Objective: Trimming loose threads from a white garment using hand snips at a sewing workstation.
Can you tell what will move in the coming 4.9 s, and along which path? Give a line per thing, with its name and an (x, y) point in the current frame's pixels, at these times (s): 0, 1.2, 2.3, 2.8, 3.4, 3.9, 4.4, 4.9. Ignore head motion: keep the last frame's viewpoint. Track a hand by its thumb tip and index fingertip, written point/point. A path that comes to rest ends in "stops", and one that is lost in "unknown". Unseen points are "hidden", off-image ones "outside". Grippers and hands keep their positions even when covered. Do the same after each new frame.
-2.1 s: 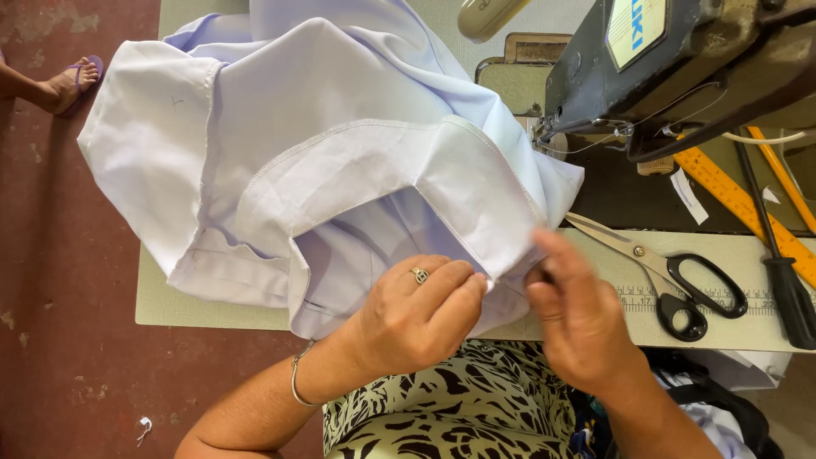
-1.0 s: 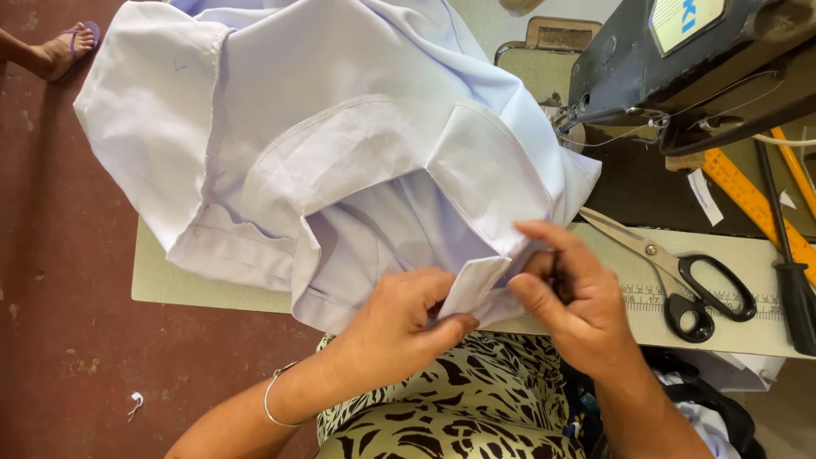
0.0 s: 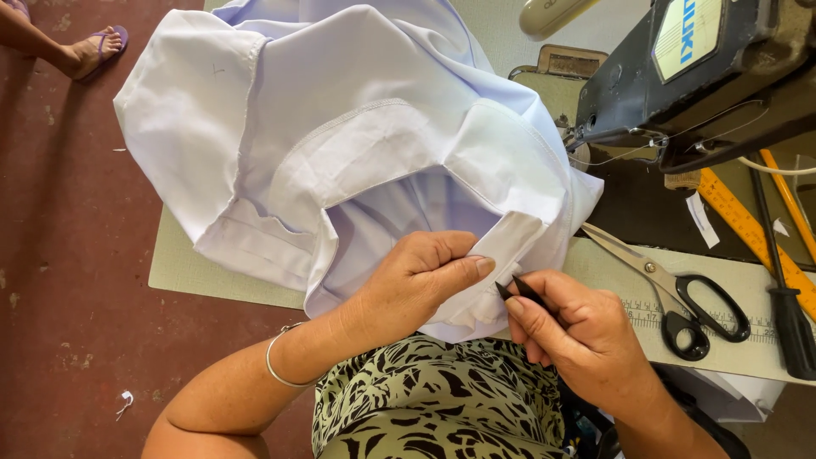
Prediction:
black and red thread snips: (530, 301) (524, 295) (505, 282) (509, 281) (506, 279) (507, 275) (507, 276) (523, 271)
left hand: (492, 261)/(467, 293) (490, 289)/(473, 299) (476, 279)/(466, 279) (477, 280)/(468, 278) (480, 278)/(472, 275) (484, 273)/(478, 270) (490, 274)/(481, 274) (474, 260)/(469, 235)
right hand: (518, 303)/(505, 310) (503, 299)/(497, 300) (490, 283)/(478, 280) (492, 285)/(478, 279) (487, 280)/(478, 280) (488, 276)/(478, 274) (489, 279)/(480, 276) (492, 280)/(497, 281)

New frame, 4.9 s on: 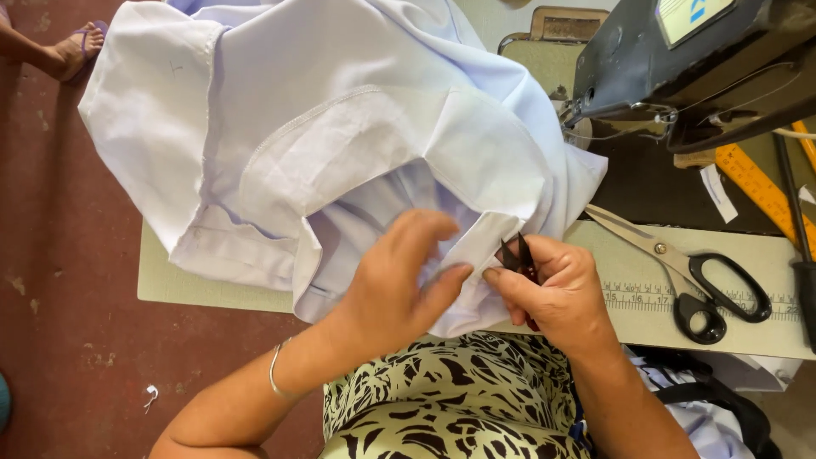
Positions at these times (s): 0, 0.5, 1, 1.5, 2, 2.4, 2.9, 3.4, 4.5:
white collared shirt: (339, 148) (339, 150) (340, 148) (346, 147) (350, 148) (355, 145) (358, 146) (353, 146) (357, 155)
black and red thread snips: (520, 264) (520, 269) (527, 266) (513, 322) (507, 320) (504, 334) (504, 335) (553, 308) (552, 297)
left hand: (464, 261)/(457, 234) (468, 266)/(466, 270) (472, 266)/(468, 272) (471, 284)/(480, 287) (476, 285)/(482, 286) (478, 282)/(486, 290) (481, 283)/(489, 289) (477, 289)/(483, 292) (494, 288)/(491, 295)
right hand: (488, 275)/(493, 275) (486, 279)/(497, 294) (508, 264)/(506, 267) (503, 332)/(481, 318) (503, 317)/(486, 319) (506, 305)/(492, 321) (506, 302)/(494, 322) (507, 301)/(516, 271) (523, 290)/(527, 292)

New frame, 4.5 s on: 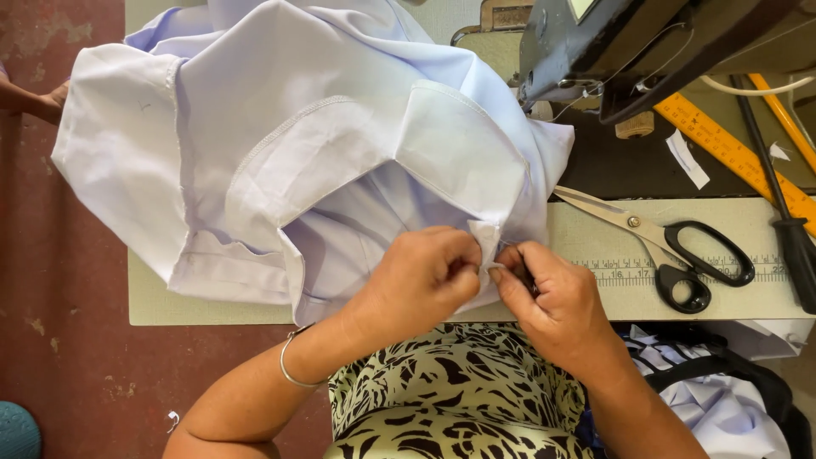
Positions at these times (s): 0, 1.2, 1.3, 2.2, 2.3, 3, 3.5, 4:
black and red thread snips: (525, 277) (501, 324) (500, 323) (499, 321) (496, 306) (513, 280) (516, 280) (503, 339)
left hand: (466, 274)/(464, 280) (460, 273)/(467, 282) (462, 271)/(465, 282) (457, 270)/(462, 279) (454, 272)/(459, 279) (469, 269)/(455, 264) (469, 275)/(470, 275) (457, 276)/(464, 287)
right hand: (497, 273)/(502, 275) (495, 299)/(468, 310) (491, 298)/(469, 307) (488, 294)/(468, 308) (486, 322)/(479, 323) (488, 270)/(489, 286) (492, 278)/(497, 280) (504, 316)/(469, 315)

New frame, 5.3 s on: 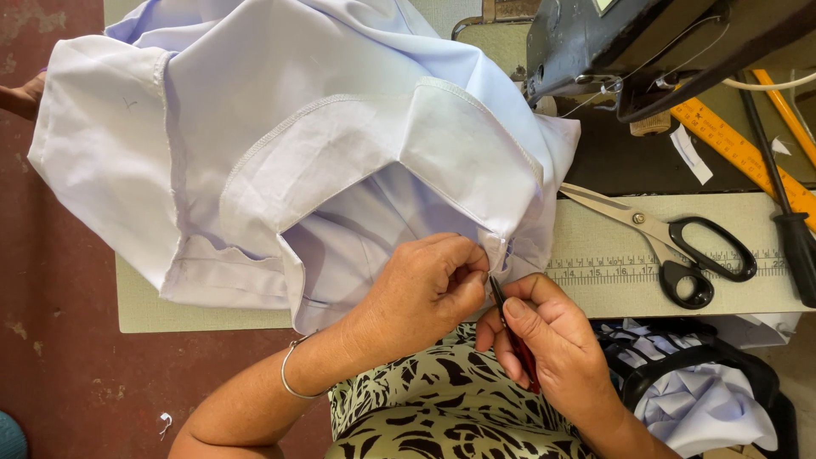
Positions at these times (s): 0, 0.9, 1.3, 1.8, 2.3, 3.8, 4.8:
black and red thread snips: (511, 328) (523, 284) (520, 283) (533, 267) (527, 278) (498, 329) (498, 318)
right hand: (511, 302)/(504, 306) (493, 281)/(493, 278) (498, 280)/(502, 289) (512, 260)/(504, 270) (494, 276)/(491, 261) (505, 313)/(492, 303) (498, 304)/(497, 301)

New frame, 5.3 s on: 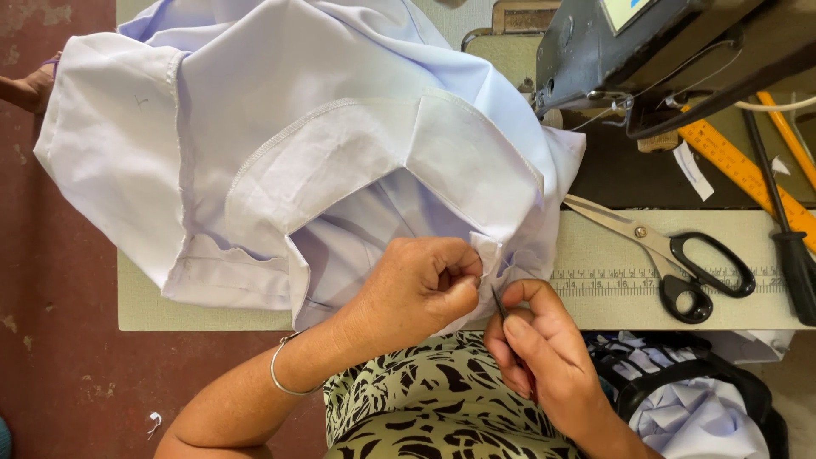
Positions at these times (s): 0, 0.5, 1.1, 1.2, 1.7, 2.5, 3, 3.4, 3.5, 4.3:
black and red thread snips: (504, 319) (520, 288) (526, 296) (527, 288) (512, 344) (510, 337) (507, 333) (522, 294) (519, 286) (550, 230)
left hand: (461, 289)/(462, 296) (457, 284)/(448, 282) (478, 283)/(468, 303) (485, 286)/(475, 279) (461, 278)/(466, 287) (466, 283)/(475, 288) (469, 285)/(474, 290) (465, 282)/(469, 283) (462, 275)/(462, 268) (487, 229)/(479, 229)
right hand: (512, 320)/(504, 312) (495, 277)/(500, 287) (514, 295)/(519, 295) (512, 289)/(513, 284) (513, 314)/(480, 326) (509, 302)/(480, 320) (500, 303)/(485, 322) (497, 284)/(502, 296) (499, 279)/(506, 294) (534, 228)/(531, 228)

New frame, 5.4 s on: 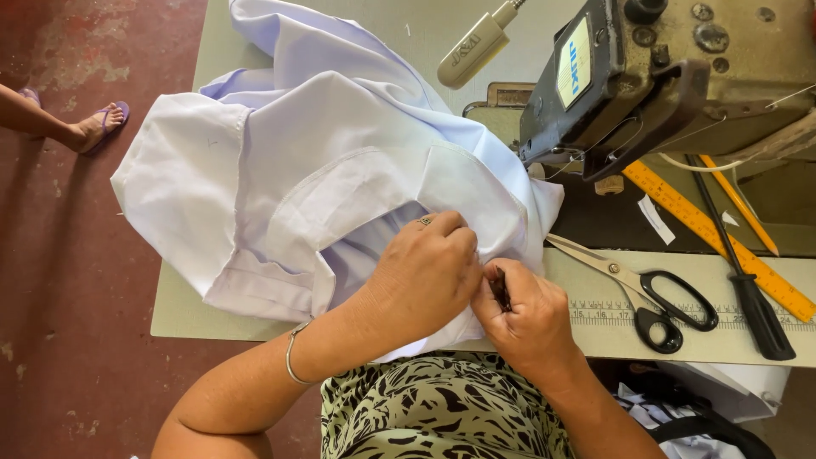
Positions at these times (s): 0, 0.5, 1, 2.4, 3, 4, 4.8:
black and red thread snips: (501, 289) (529, 284) (515, 330) (503, 296) (502, 293) (511, 284) (527, 280)
left hand: (470, 259)/(459, 257) (470, 258)/(469, 268) (472, 264)/(472, 274) (480, 269)/(473, 281) (478, 269)/(474, 279) (487, 265)/(471, 268) (481, 270)/(473, 273)
right hand: (484, 277)/(485, 278) (495, 279)/(497, 285) (520, 327)/(522, 252) (505, 300)/(525, 228) (502, 298)/(522, 228) (492, 273)/(489, 270) (500, 278)/(498, 287)

